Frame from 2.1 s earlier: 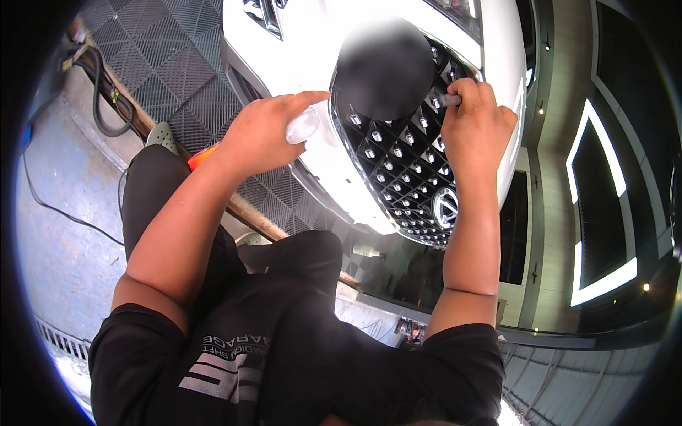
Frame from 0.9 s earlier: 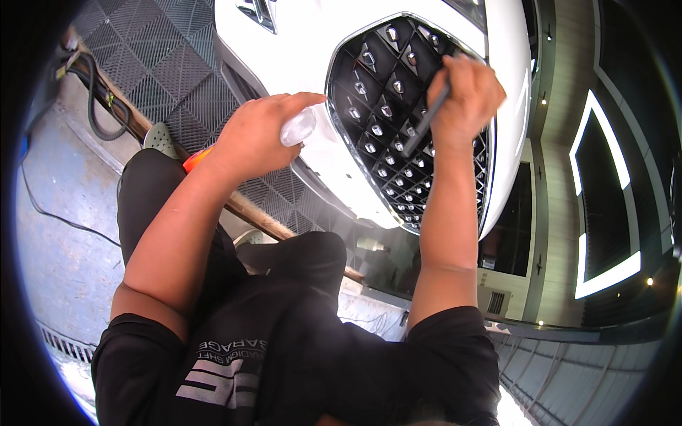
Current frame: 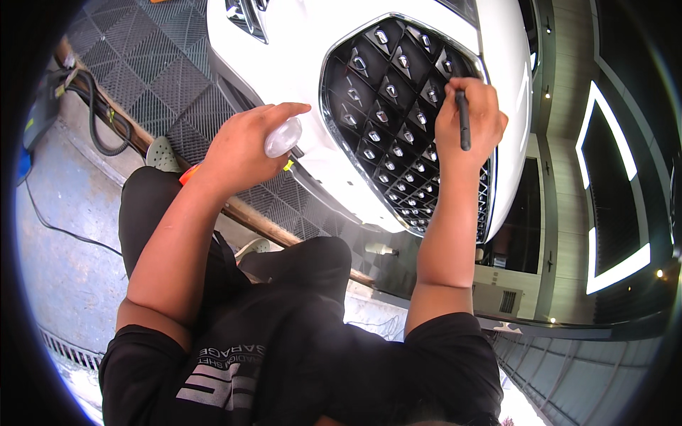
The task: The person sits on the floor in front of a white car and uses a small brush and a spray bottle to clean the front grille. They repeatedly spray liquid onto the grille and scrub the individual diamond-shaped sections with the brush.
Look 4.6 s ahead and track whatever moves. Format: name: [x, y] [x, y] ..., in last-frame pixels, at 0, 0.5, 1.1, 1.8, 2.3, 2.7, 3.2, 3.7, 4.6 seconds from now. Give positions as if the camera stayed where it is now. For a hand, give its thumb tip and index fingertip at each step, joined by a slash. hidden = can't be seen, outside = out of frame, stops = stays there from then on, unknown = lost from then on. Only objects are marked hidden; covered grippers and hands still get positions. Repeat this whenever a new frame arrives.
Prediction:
black detailing brush: [462, 109] [476, 107] [503, 99] [479, 101] [442, 69] [477, 96] [418, 203] [366, 236] [359, 184]
orange spray bottle with white trigger head: [270, 144] [268, 144] [270, 144] [272, 143] [271, 145] [269, 144] [265, 148] [333, 271] [326, 253]
left hand: [280, 153]/[308, 108] [280, 150]/[307, 106] [280, 148]/[307, 106] [281, 149]/[308, 107] [280, 147]/[308, 107] [278, 147]/[305, 106] [280, 161]/[315, 110] [343, 276]/[365, 247] [351, 267]/[345, 234]
right hand: [454, 87]/[455, 83] [454, 92]/[458, 85] [459, 74]/[467, 71] [460, 88]/[464, 83] [439, 69]/[440, 62] [453, 76]/[457, 66] [389, 177]/[394, 170] [373, 231]/[349, 204] [297, 255]/[323, 207]

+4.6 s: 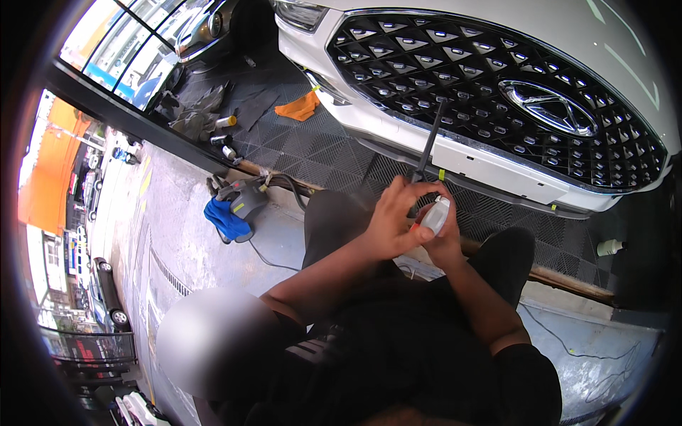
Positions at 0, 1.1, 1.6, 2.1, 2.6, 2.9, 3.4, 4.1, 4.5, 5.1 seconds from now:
black detailing brush: [428, 147] [344, 70] [343, 63] [345, 63] [331, 65] [363, 63] [346, 53] [357, 68] [333, 64] [343, 71]
orange spray bottle with white trigger head: [430, 222] [426, 231] [419, 232] [418, 234] [413, 236] [414, 237] [418, 235] [417, 238] stops
left hand: [428, 220]/[422, 192] [379, 49]/[369, 47] [375, 50]/[368, 46] [375, 48]/[368, 44] [363, 60]/[358, 56] [385, 55]/[384, 45] [362, 58]/[363, 51] [367, 54]/[373, 44] [355, 56]/[353, 47] [377, 60]/[364, 58]
right hand: [415, 232]/[439, 187] [413, 240]/[423, 208] [407, 244]/[414, 212] [406, 247]/[413, 214] [403, 246]/[409, 215] [404, 248]/[410, 217] [408, 247]/[415, 215] stops

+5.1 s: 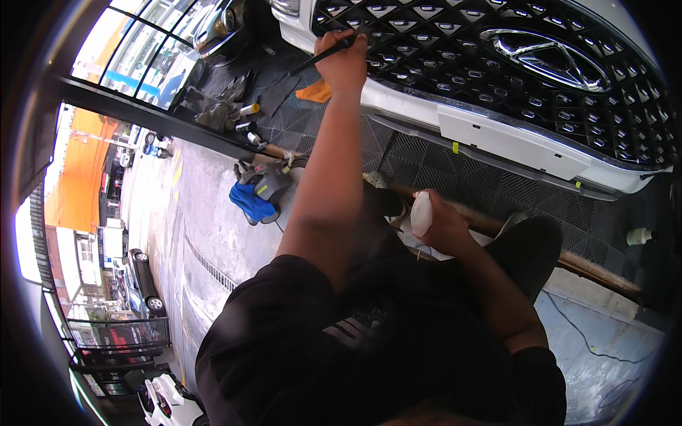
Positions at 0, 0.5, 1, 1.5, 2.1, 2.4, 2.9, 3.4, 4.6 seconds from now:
black detailing brush: [331, 50] [341, 49] [340, 47] [332, 55] [350, 61] [336, 57] [342, 65] [329, 83] [306, 58]
left hand: [364, 35]/[350, 35] [376, 32]/[362, 33] [370, 50]/[359, 50] [370, 38]/[368, 40] [380, 27]/[378, 33] [358, 24]/[367, 29] [370, 34]/[379, 38] [363, 60]/[351, 53] [349, 41]/[345, 41]
right hand: [409, 228]/[418, 196] [408, 234]/[417, 200] [411, 237]/[417, 201] [410, 237]/[415, 202] [404, 241]/[409, 204] [405, 244]/[409, 204] [405, 242]/[407, 205] [404, 242]/[408, 208] [417, 253]/[412, 207]

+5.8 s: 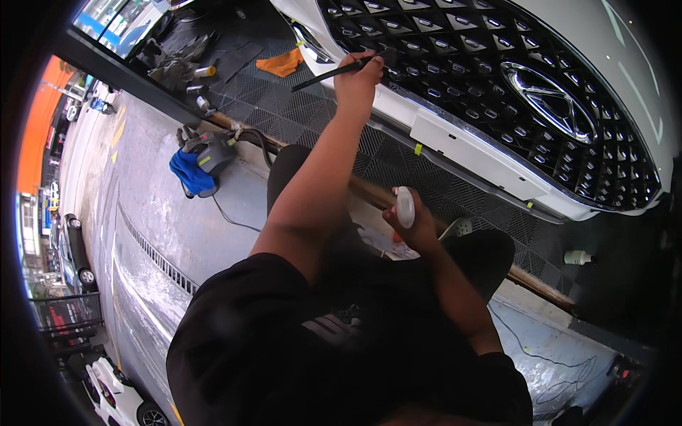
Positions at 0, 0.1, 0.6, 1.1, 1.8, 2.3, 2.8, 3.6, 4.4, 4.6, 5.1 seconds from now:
black detailing brush: [343, 70] [339, 73] [395, 58] [388, 69] [360, 59] [379, 53] [366, 89] [373, 67] [362, 59] [389, 69] [365, 60]
orange spray bottle with white trigger head: [404, 214] [412, 211] [405, 206] [402, 205] [390, 203] [387, 206] [389, 211] [393, 216] [394, 219] [392, 218] [401, 212]
left hand: [377, 58]/[373, 56] [374, 69]/[371, 65] [421, 53]/[410, 41] [425, 52]/[429, 59] [395, 33]/[403, 40] [415, 54]/[406, 44] [385, 83]/[385, 70] [380, 51]/[394, 37] [406, 53]/[402, 46] [407, 58]/[407, 49] [383, 65]/[376, 55]
right hand: [384, 217]/[396, 186] [395, 209]/[408, 183] [389, 200]/[399, 183] [385, 202]/[395, 185] [374, 208]/[386, 186] [372, 212]/[382, 187] [374, 217]/[385, 192] [378, 224]/[390, 198] [378, 226]/[389, 198] [377, 225]/[387, 196] [384, 218]/[397, 192]

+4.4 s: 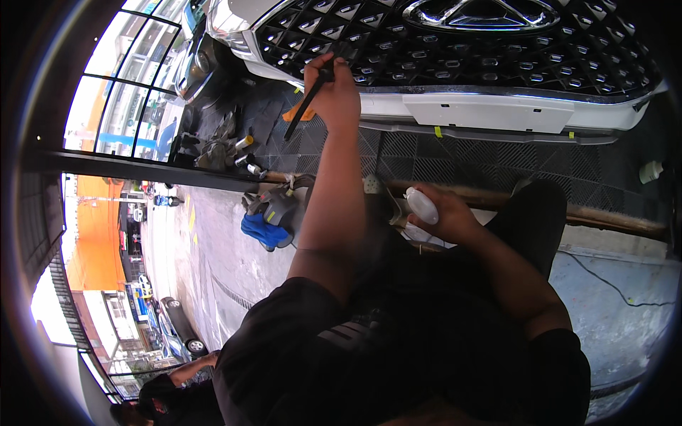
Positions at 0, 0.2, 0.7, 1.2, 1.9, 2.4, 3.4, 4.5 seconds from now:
black detailing brush: [315, 89] [343, 84] [328, 85] [354, 94] [370, 87] [361, 107] [381, 83] [392, 133]
orange spray bottle with white trigger head: [422, 210] [420, 210] [426, 201] [431, 196] [425, 203] [432, 202] [428, 205] [448, 197]
left hand: [347, 62]/[340, 59] [350, 65]/[346, 59] [344, 80]/[334, 76] [376, 72]/[366, 66] [378, 67]/[369, 56] [374, 84]/[367, 73] [383, 61]/[373, 57] [411, 129]/[414, 122]
right hand: [407, 222]/[411, 192] [406, 222]/[410, 191] [411, 213]/[417, 183] [415, 205]/[422, 180] [412, 213]/[415, 187] [416, 214]/[422, 186] [416, 213]/[417, 188] [438, 194]/[449, 162]

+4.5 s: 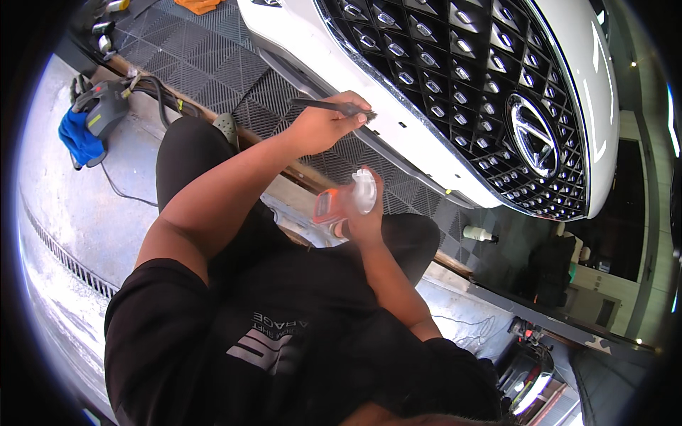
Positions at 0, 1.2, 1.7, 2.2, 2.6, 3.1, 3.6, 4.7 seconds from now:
black detailing brush: [335, 108] [400, 75] [425, 153] [429, 113] [420, 106] [351, 196] [363, 179] [412, 180]
orange spray bottle with white trigger head: [347, 200] [350, 157] [285, 79] [288, 83] [305, 106] [320, 131] [305, 107] [320, 131]
left hand: [362, 121]/[365, 114] [352, 179]/[357, 144] [321, 64]/[310, 59] [320, 65]/[307, 68] [331, 118]/[328, 88] [333, 100]/[330, 93] [308, 115]/[322, 84] [326, 149]/[339, 120]
right hand: [340, 193]/[363, 166] [441, 189]/[481, 92] [442, 129]/[430, 124] [453, 71]/[439, 86] [440, 67]/[431, 81] [355, 173]/[358, 171] [359, 165]/[365, 146] [409, 164]/[387, 154]

